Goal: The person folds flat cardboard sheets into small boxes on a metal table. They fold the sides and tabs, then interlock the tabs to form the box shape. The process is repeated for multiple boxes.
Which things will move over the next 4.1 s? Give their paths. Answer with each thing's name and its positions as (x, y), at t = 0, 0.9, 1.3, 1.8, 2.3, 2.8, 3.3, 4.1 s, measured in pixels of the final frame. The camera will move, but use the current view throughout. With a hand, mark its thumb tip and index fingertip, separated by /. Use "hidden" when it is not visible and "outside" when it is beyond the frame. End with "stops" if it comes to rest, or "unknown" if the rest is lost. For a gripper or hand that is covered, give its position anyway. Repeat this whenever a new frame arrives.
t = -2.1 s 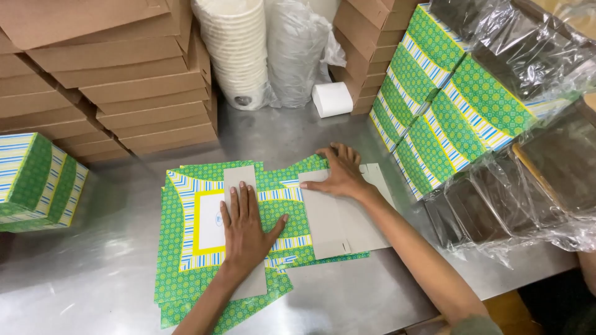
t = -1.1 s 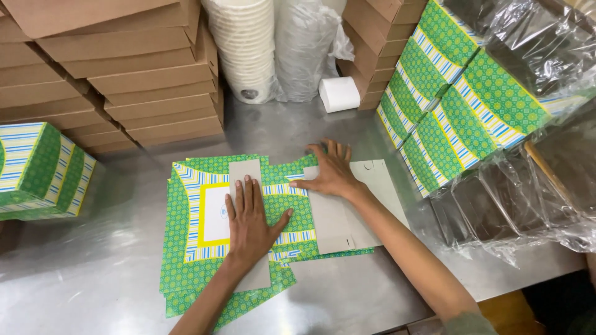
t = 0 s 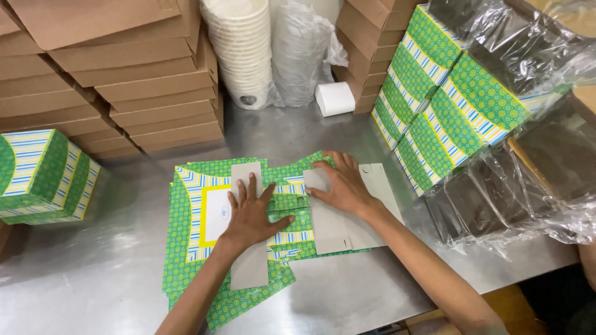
green patterned cardboard box blank: (296, 214) (305, 173) (296, 200) (297, 219) (296, 210) (302, 209) (301, 209) (298, 218)
left hand: (291, 221)/(274, 185) (272, 184)/(289, 170) (260, 225)/(277, 215) (293, 263)/(289, 258) (279, 233)/(282, 200) (288, 231)/(277, 194) (286, 230)/(280, 197) (290, 197)/(283, 199)
right hand: (310, 191)/(313, 167) (289, 209)/(287, 190) (282, 271)/(284, 242) (308, 253)/(302, 245) (306, 243)/(296, 218) (318, 247)/(305, 239) (285, 261)/(272, 249) (308, 251)/(295, 246)

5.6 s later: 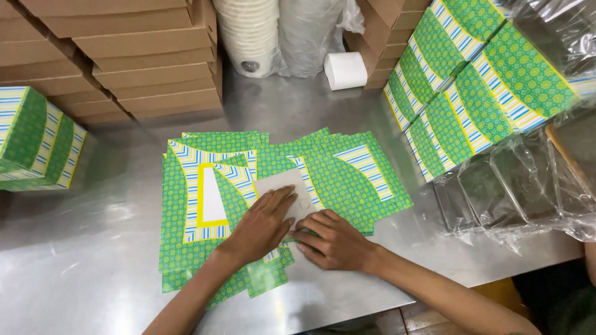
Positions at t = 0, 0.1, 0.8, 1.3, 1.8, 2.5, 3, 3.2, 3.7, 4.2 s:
green patterned cardboard box blank: (300, 197) (297, 193) (306, 203) (307, 203) (303, 210) (286, 141) (329, 152) (308, 166) (275, 201) (277, 206)
left hand: (292, 220)/(297, 197) (297, 223)/(298, 199) (289, 232)/(303, 207) (284, 221)/(294, 202) (272, 188)/(285, 174) (236, 106)/(239, 55) (222, 89)/(248, 61) (269, 127)/(257, 105) (258, 159)/(245, 124) (313, 238)/(299, 180)
right hand: (297, 246)/(296, 239) (305, 244)/(303, 236) (282, 179)/(295, 166) (307, 173)/(322, 158) (301, 241)/(296, 205) (308, 231)/(286, 198) (345, 199)/(333, 186) (354, 196)/(335, 183) (327, 249)/(318, 246) (390, 179)/(358, 196)

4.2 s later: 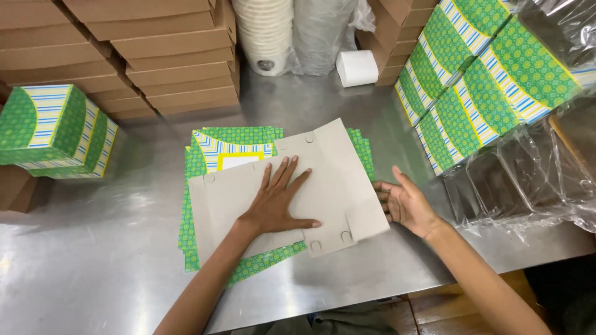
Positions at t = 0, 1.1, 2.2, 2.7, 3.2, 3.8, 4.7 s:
green patterned cardboard box blank: (289, 195) (286, 199) (282, 198) (283, 200) (281, 201) (284, 203) (307, 200)
left hand: (323, 226)/(310, 172) (330, 226)/(314, 168) (328, 225)/(312, 163) (328, 225)/(311, 164) (329, 226)/(312, 164) (261, 163)/(267, 136) (357, 236)/(355, 213)
right hand: (399, 172)/(367, 189) (324, 162)/(332, 156) (333, 188)/(343, 161) (325, 160)/(338, 137) (342, 212)/(350, 177) (330, 195)/(303, 196) (369, 177)/(373, 166)

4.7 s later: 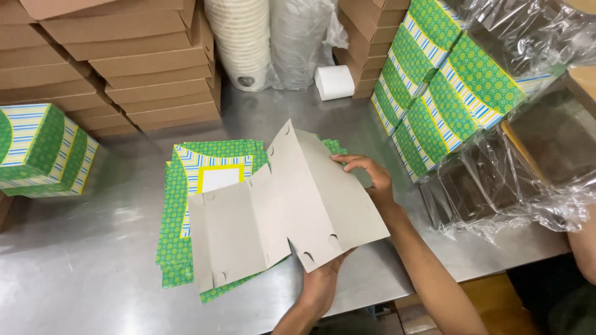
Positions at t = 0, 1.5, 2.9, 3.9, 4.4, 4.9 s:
green patterned cardboard box blank: (284, 207) (263, 194) (243, 196) (248, 196) stops
left hand: (334, 241)/(333, 219) (308, 197)/(303, 167) (291, 187)/(289, 173) (291, 188)/(279, 156) (287, 185)/(282, 159) (286, 187)/(284, 165)
right hand: (342, 181)/(346, 171) (319, 176)/(313, 173) (299, 235)/(298, 202) (285, 172)/(289, 153) (296, 222)/(298, 198) (290, 194)/(293, 175)

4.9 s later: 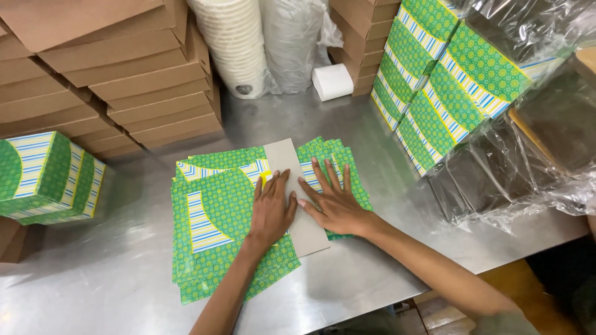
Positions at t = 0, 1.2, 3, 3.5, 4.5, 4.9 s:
green patterned cardboard box blank: (256, 205) (257, 203) (242, 206) (249, 227) (252, 206) (249, 202)
left hand: (294, 194)/(289, 172) (292, 196)/(268, 175) (242, 204)/(273, 195) (286, 272)/(282, 251) (294, 218)/(296, 192) (298, 216)/(291, 194)
right hand: (298, 202)/(299, 182) (302, 189)/(300, 167) (334, 173)/(328, 175) (313, 194)/(312, 191) (333, 206)/(316, 200) (332, 222)/(319, 213)

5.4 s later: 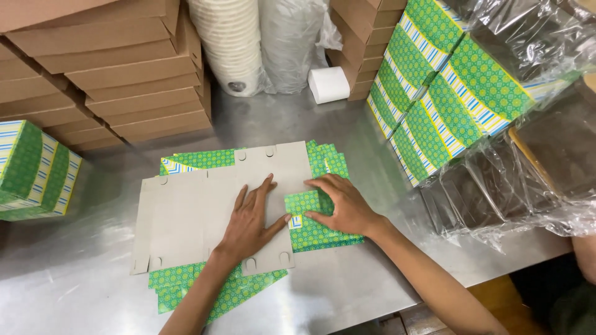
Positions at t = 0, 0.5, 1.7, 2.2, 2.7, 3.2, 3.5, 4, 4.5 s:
left hand: (291, 217)/(276, 177) (285, 217)/(294, 201) (282, 217)/(295, 202) (282, 217)/(295, 203) (282, 217)/(295, 203) (297, 234)/(297, 217) (299, 237)/(295, 206) (302, 237)/(275, 176) (300, 237)/(289, 199)
right hand: (306, 214)/(305, 188) (310, 240)/(293, 229) (304, 240)/(286, 229) (328, 237)/(310, 226) (302, 240)/(285, 231) (307, 185)/(304, 166) (298, 177)/(302, 154) (301, 178)/(299, 171) (303, 194)/(305, 185)

